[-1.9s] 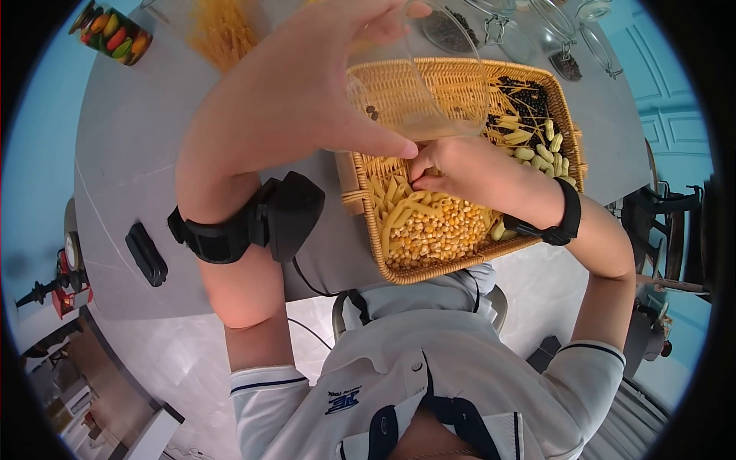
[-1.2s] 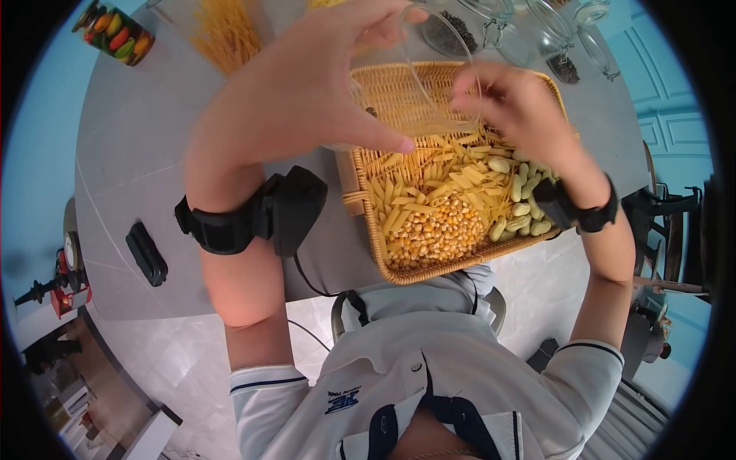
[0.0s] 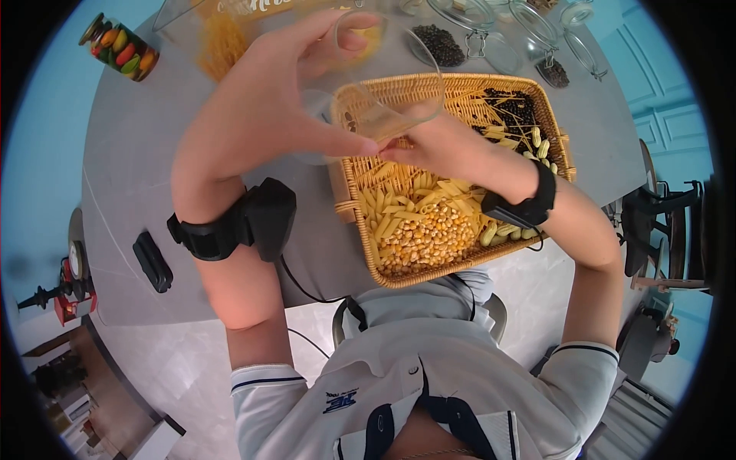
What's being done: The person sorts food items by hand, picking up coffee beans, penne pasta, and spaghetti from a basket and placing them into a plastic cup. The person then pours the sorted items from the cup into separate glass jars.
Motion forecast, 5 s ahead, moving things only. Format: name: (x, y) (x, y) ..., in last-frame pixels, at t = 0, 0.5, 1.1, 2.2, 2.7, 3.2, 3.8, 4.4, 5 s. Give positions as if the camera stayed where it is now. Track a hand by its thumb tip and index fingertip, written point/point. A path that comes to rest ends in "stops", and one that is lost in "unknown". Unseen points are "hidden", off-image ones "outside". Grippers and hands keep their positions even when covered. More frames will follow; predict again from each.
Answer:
clear plastic cup: (370, 85) (367, 87) (366, 87) (370, 86) (370, 89) (372, 91) (384, 93) (397, 102) (399, 102)
left hand: (357, 144)/(379, 23) (351, 149)/(377, 23) (361, 150)/(382, 23) (357, 148)/(379, 24) (357, 151)/(379, 27) (352, 150)/(379, 31) (361, 153)/(391, 32) (382, 167)/(409, 42) (382, 171)/(410, 41)
right hand: (388, 150)/(382, 146) (377, 169)/(375, 152) (425, 68)/(418, 61) (464, 136)/(456, 127) (461, 141)/(455, 132) (453, 130)/(447, 120) (459, 68)/(451, 60) (476, 80)/(465, 70) (463, 142)/(460, 133)

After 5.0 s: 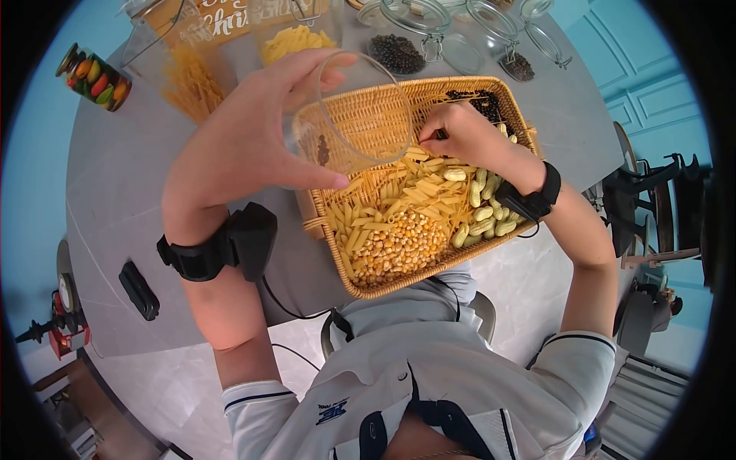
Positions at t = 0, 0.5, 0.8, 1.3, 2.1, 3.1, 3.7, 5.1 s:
clear plastic cup: (348, 117) (351, 119) (348, 118) (349, 118) (349, 117) (336, 111) (332, 111) (392, 84)
left hand: (339, 186)/(356, 55) (341, 185)/(357, 59) (338, 181)/(354, 57) (332, 181)/(353, 55) (331, 180)/(350, 57) (331, 178)/(337, 51) (321, 175)/(324, 39) (392, 159)/(373, 19)
right hand: (428, 147)/(424, 138) (422, 88)/(419, 84) (427, 104)/(417, 96) (432, 174)/(426, 167) (432, 170)/(425, 162) (380, 232)/(365, 227) (371, 247)/(354, 242) (367, 165)/(440, 15)

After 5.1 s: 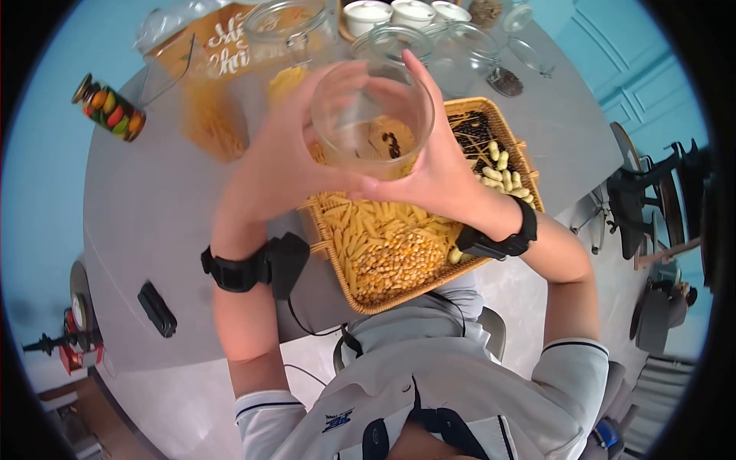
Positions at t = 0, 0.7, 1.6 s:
clear plastic cup: (375, 121) (583, 65) (555, 47)
left hand: (376, 187)/(354, 64) (308, 72)/(321, 106) (310, 85)/(312, 124)
right hand: (358, 193)/(410, 52) (572, 70)/(590, 35) (577, 53)/(546, 18)

